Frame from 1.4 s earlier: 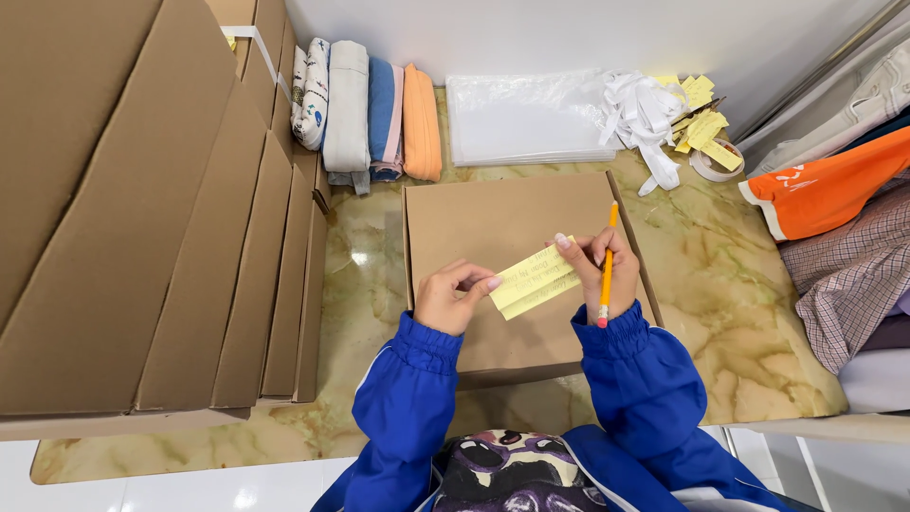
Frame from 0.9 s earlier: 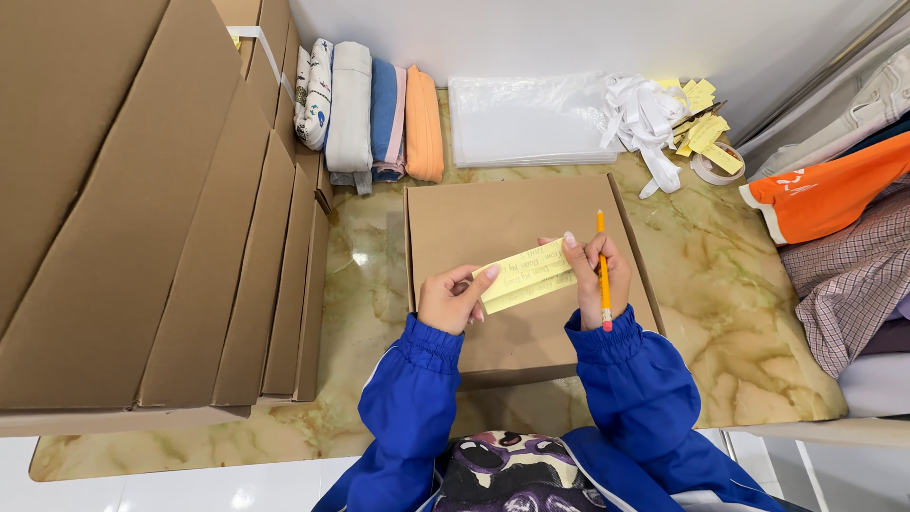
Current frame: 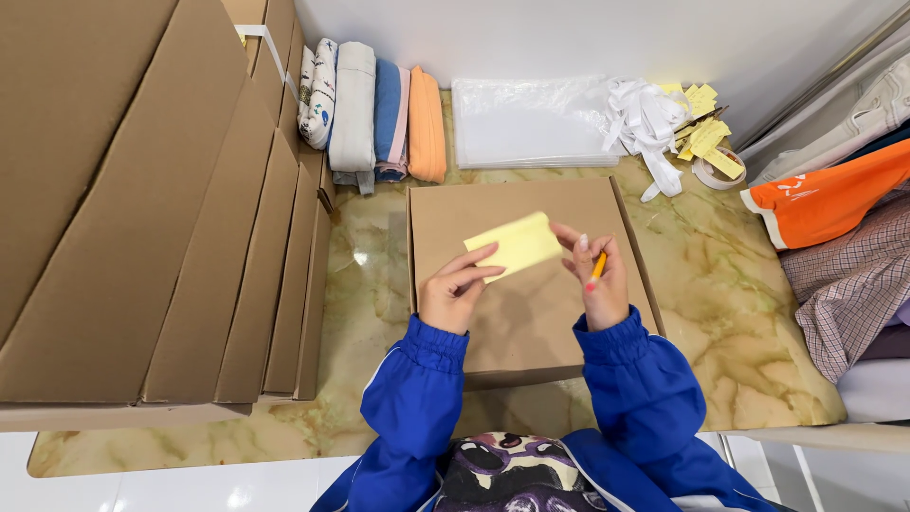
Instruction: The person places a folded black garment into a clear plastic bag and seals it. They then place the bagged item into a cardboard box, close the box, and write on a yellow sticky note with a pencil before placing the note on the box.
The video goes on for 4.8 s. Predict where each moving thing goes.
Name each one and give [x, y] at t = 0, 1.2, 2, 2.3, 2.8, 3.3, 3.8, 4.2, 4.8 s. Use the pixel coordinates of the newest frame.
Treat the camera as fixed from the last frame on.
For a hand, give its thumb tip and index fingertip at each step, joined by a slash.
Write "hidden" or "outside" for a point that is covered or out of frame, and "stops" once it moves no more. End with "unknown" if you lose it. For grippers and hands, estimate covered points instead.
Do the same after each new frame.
yellow sticky note: [513, 246] [512, 293] [511, 289] [511, 288] [498, 292] [503, 290] [504, 290] [505, 289] [522, 281]
yellow pencil: [599, 266] [534, 319] [557, 313] [592, 299] [545, 280] [552, 272] [560, 264] [564, 263] [586, 269]
left hand: [486, 276]/[501, 267] [494, 308]/[498, 293] [494, 309]/[482, 277] [493, 310]/[479, 273] [495, 311]/[475, 275] [494, 308]/[481, 279] [494, 310]/[480, 278] [494, 310]/[479, 277] [524, 274]/[527, 278]
right hand: [581, 235]/[590, 254] [508, 317]/[525, 326] [531, 305]/[546, 318] [608, 284]/[573, 263] [515, 257]/[494, 251] [481, 275]/[496, 279] [520, 260]/[536, 272] [528, 256]/[543, 268] [528, 257]/[544, 271]

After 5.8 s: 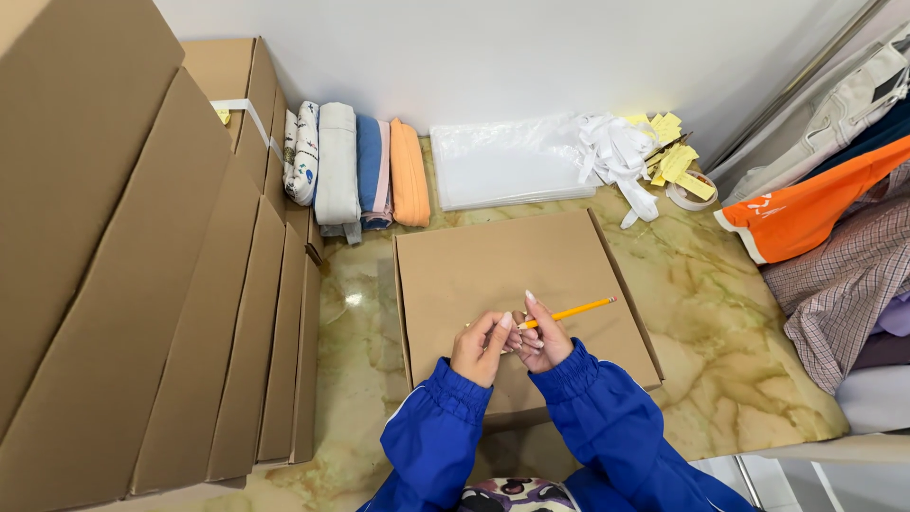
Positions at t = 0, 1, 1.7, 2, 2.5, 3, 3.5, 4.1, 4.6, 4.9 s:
yellow pencil: [566, 313] [575, 300] [594, 303] [596, 302] [555, 293] [503, 331] [523, 341] [532, 353] [628, 364] [681, 373]
left hand: [507, 319]/[517, 331] [524, 359]/[524, 351] [531, 337]/[544, 336] [541, 353]/[546, 345] [498, 364]/[505, 359] [464, 383]/[470, 375] [505, 393]/[515, 380] [531, 405]/[544, 402] [564, 374]/[558, 385] [587, 352]/[571, 369]
right hand: [529, 297]/[530, 321] [516, 318]/[532, 334] [538, 301]/[546, 327] [537, 305]/[549, 327] [492, 321]/[514, 337] [457, 338]/[474, 353] [489, 339]/[512, 369] [513, 346]/[530, 371] [568, 342]/[572, 362] [632, 339]/[619, 360]

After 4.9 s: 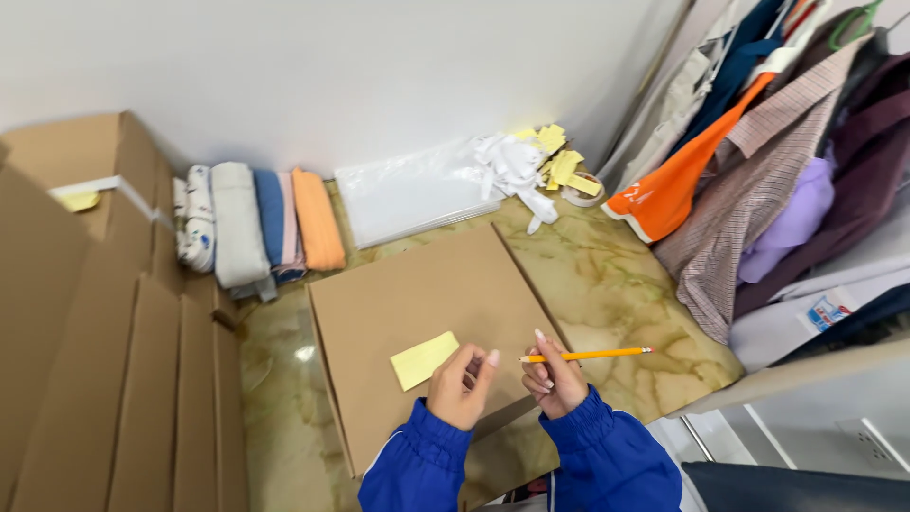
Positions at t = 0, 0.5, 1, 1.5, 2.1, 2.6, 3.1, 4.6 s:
yellow pencil: [586, 354] [564, 309] [584, 282] [583, 255] [579, 254] [561, 265] [575, 262] [586, 256]
left hand: [495, 356]/[486, 375] [505, 308]/[499, 328] [524, 284]/[519, 304] [510, 271]/[500, 263] [478, 257]/[471, 254] [445, 257]/[405, 261] [443, 252]/[412, 254] [654, 218]/[641, 193]
right hand: [541, 333]/[532, 355] [563, 300]/[548, 308] [584, 276]/[570, 285] [575, 251]/[564, 252] [570, 248]/[562, 252] [561, 258]/[552, 261] [572, 255]/[563, 259] [601, 258]/[598, 260]

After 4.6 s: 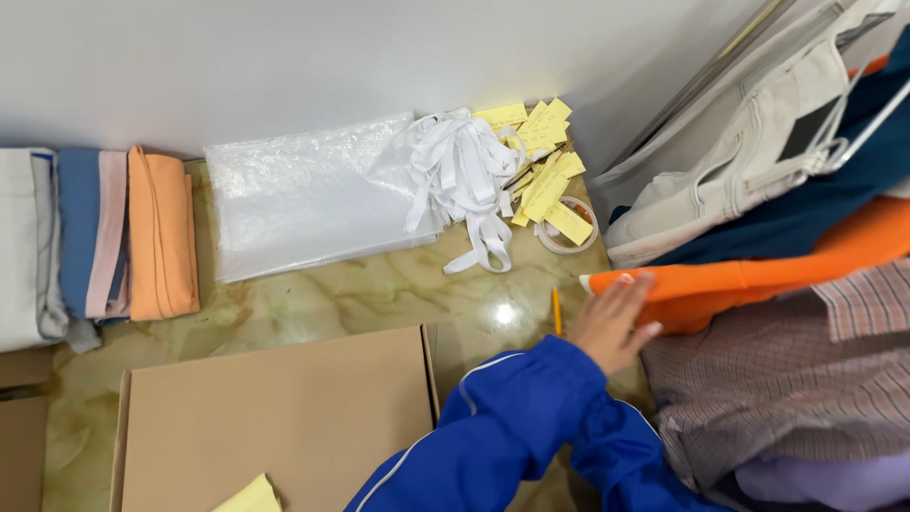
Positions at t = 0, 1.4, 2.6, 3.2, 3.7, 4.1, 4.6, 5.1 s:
yellow sticky note: [252, 499] [252, 499] outside [303, 464] [108, 471] [137, 428] [128, 438] [128, 438]
yellow pencil: [557, 316] [566, 489] [411, 447] [509, 380] [499, 366] [500, 370] [525, 394] [565, 418]
left hand: [657, 330]/[652, 276] [478, 473]/[485, 456] outside [273, 500]/[255, 487] outside/[72, 495] [124, 459]/[93, 444] [303, 405]/[307, 394] [356, 342]/[345, 330]
right hand: [574, 329]/[572, 324] [585, 400]/[558, 420] [456, 464]/[449, 447] [515, 404]/[528, 397] [509, 383]/[521, 377] [513, 393]/[525, 384] [540, 415]/[549, 409] [618, 336]/[606, 341]

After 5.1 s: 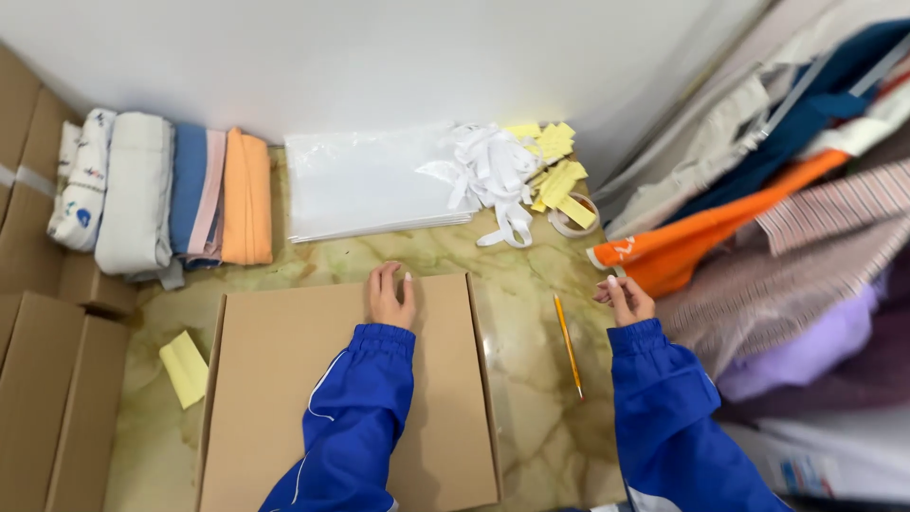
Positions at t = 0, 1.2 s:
left hand: [407, 275]/[400, 264] [496, 242]/[488, 245]
right hand: [609, 276]/[600, 282] [523, 229]/[526, 225]

